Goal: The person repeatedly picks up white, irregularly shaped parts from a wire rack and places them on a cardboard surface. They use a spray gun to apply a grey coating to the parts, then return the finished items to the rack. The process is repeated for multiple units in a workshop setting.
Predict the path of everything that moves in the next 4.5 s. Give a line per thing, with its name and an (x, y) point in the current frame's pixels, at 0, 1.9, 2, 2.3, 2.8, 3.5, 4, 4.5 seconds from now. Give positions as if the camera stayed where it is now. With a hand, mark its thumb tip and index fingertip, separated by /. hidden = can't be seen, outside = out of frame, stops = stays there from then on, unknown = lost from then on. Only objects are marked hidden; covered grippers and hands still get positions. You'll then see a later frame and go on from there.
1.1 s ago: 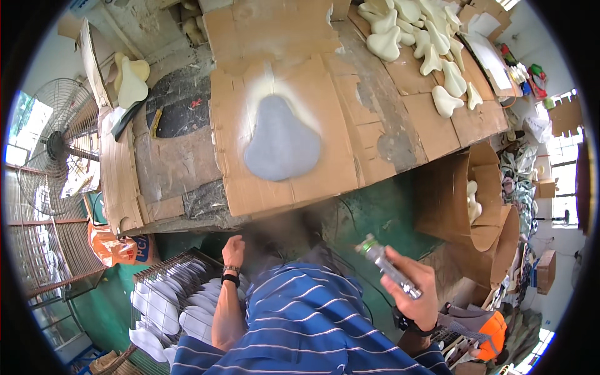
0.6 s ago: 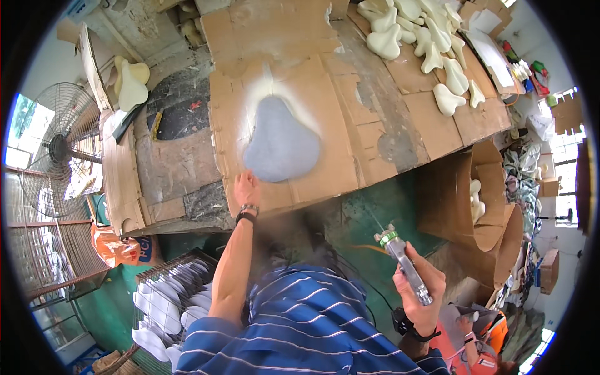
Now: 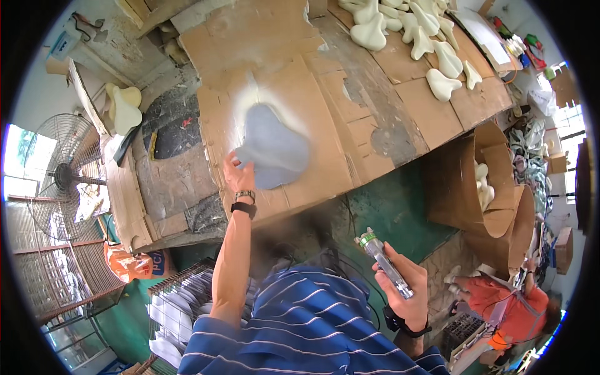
metal spray gun: (384, 262) (274, 312) (273, 311) (282, 289) (306, 276) (354, 267) (371, 246) (369, 262)
grey saddle-shaped cover: (273, 147) outside outside (261, 373) (261, 373) hidden hidden hidden
left hand: (247, 163)/(240, 158) outside outside (289, 374)/outside (243, 352)/(232, 359) (236, 273)/(234, 268) (279, 211)/(272, 197) (304, 189)/(301, 170)
right hand: (378, 276)/(386, 246) (287, 317)/(263, 310) (286, 315)/(261, 309) (293, 295)/(270, 287) (311, 289)/(291, 269) (355, 277)/(354, 244) (364, 260)/(370, 226) (365, 276)/(369, 243)

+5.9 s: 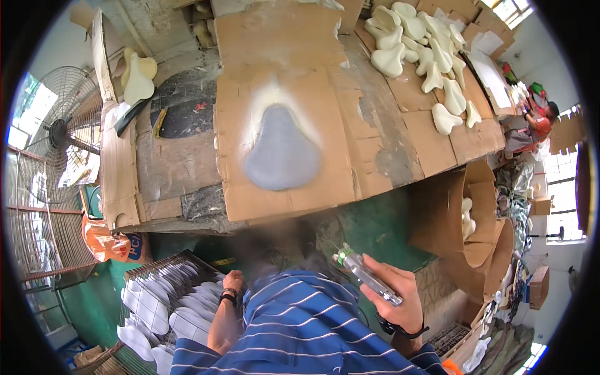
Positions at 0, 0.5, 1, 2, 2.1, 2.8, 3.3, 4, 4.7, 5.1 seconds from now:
metal spray gun: (367, 276) (374, 238) (381, 248) (383, 271) (381, 273) (383, 277) (402, 275) (398, 269) (369, 270) (330, 258)
grey saddle-shaped cover: (281, 152) (281, 152) (281, 152) (281, 152) (281, 152) (281, 152) (281, 152) (294, 143) (184, 96) (108, 350)
left hand: (241, 276)/(240, 273) (239, 273)/(238, 269) (241, 268)/(239, 264) (243, 268)/(241, 265) (243, 268)/(241, 265) (236, 256)/(235, 252) (256, 185)/(252, 178) (256, 157)/(248, 154) (145, 149)/(148, 124) (154, 311)/(137, 297)
right hand: (365, 289)/(367, 256) (368, 251)/(376, 220) (375, 260)/(383, 229) (379, 282)/(383, 251) (378, 285)/(381, 255) (374, 289)/(381, 265) (395, 286)/(404, 260) (389, 278)/(399, 254) (360, 273)/(361, 251) (332, 268)/(322, 249)

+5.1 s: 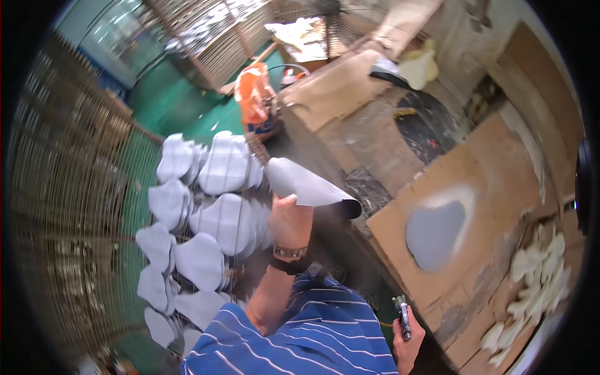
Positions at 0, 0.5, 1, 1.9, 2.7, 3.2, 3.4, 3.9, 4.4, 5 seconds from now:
metal spray gun: (403, 317) (387, 288) (384, 288) (433, 348) (424, 357) (430, 341) (438, 339) (433, 350) (415, 358) (443, 333)
grey saddle-shaped cover: (307, 186) (200, 194) (217, 214) (224, 213) stops
left hand: (289, 197)/(286, 171) (197, 214)/(182, 207) (232, 241)/(224, 232) (302, 221)/(308, 216) (286, 238)/(290, 233) (300, 235)/(303, 231) (301, 236)/(303, 232) (306, 235)/(309, 231) (305, 237)/(308, 234) (303, 240)/(305, 235)
right hand: (397, 323)/(407, 307) (384, 296)/(385, 275) (384, 294)/(383, 278) (421, 351)/(444, 341) (413, 360)/(436, 349) (419, 345)/(443, 332) (428, 341)/(452, 331) (424, 352)/(445, 343) (403, 363)/(429, 349) (434, 335)/(457, 325)

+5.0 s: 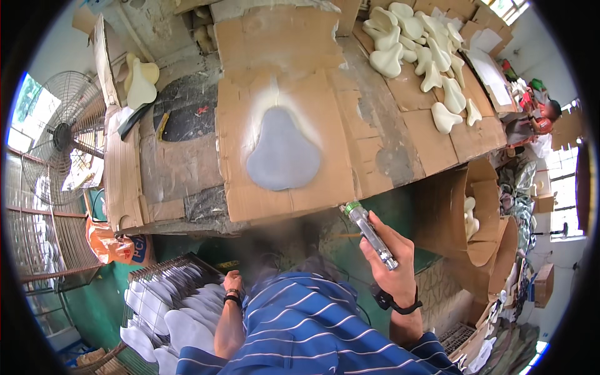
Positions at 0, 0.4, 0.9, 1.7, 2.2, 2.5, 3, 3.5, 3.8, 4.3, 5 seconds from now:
metal spray gun: (369, 234) (376, 242) (383, 254) (390, 274) (403, 269) (397, 257) (388, 244) (358, 228) (336, 218) (277, 237) (254, 250)
grey saddle-shaped cover: (282, 153) (282, 153) (282, 153) (282, 153) (282, 153) (283, 150) (275, 80) (207, 227) (196, 285) (113, 293) (149, 313)
left hand: (238, 276)/(236, 271) (238, 273)/(236, 268) (239, 273)/(237, 268) (245, 208)/(243, 205) (257, 180)/(250, 169) (256, 166)/(245, 163) (241, 82)/(240, 69) (194, 255)/(188, 239) (190, 307)/(180, 297) (117, 326)/(109, 314) (150, 346)/(159, 353)
right hand: (364, 245)/(371, 213) (370, 253)/(376, 222) (377, 268)/(383, 234) (386, 285)/(393, 255) (396, 277)/(405, 252) (391, 268)/(399, 241) (383, 252)/(385, 228) (360, 238)/(351, 220) (339, 229)/(327, 212) (285, 246)/(268, 231) (262, 260)/(249, 245)

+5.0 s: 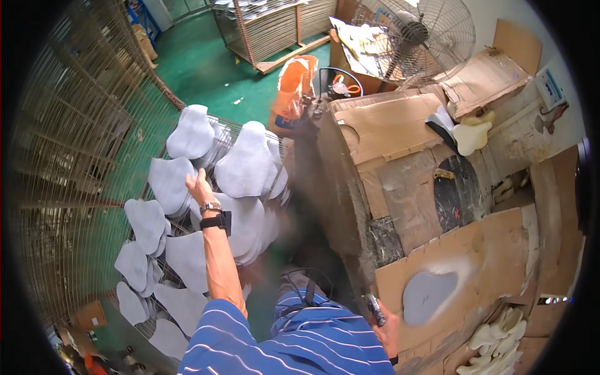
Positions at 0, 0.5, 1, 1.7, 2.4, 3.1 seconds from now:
metal spray gun: (375, 309) (363, 300) hidden hidden (366, 318) (419, 328)
wire rack shelf: (84, 187) (84, 187) (39, 190) (37, 200) (201, 252) (348, 301)
left hand: (200, 167)/(189, 173) (59, 169)/(47, 169) (37, 151)/(27, 148) (32, 154)/(23, 156) (256, 274)/(243, 262) (401, 299)/(415, 285)
right hand: (369, 319)/(377, 303) (360, 306)/(357, 292) (361, 309)/(356, 296) (359, 319)/(354, 305) (366, 329)/(369, 317) (407, 328)/(419, 331)

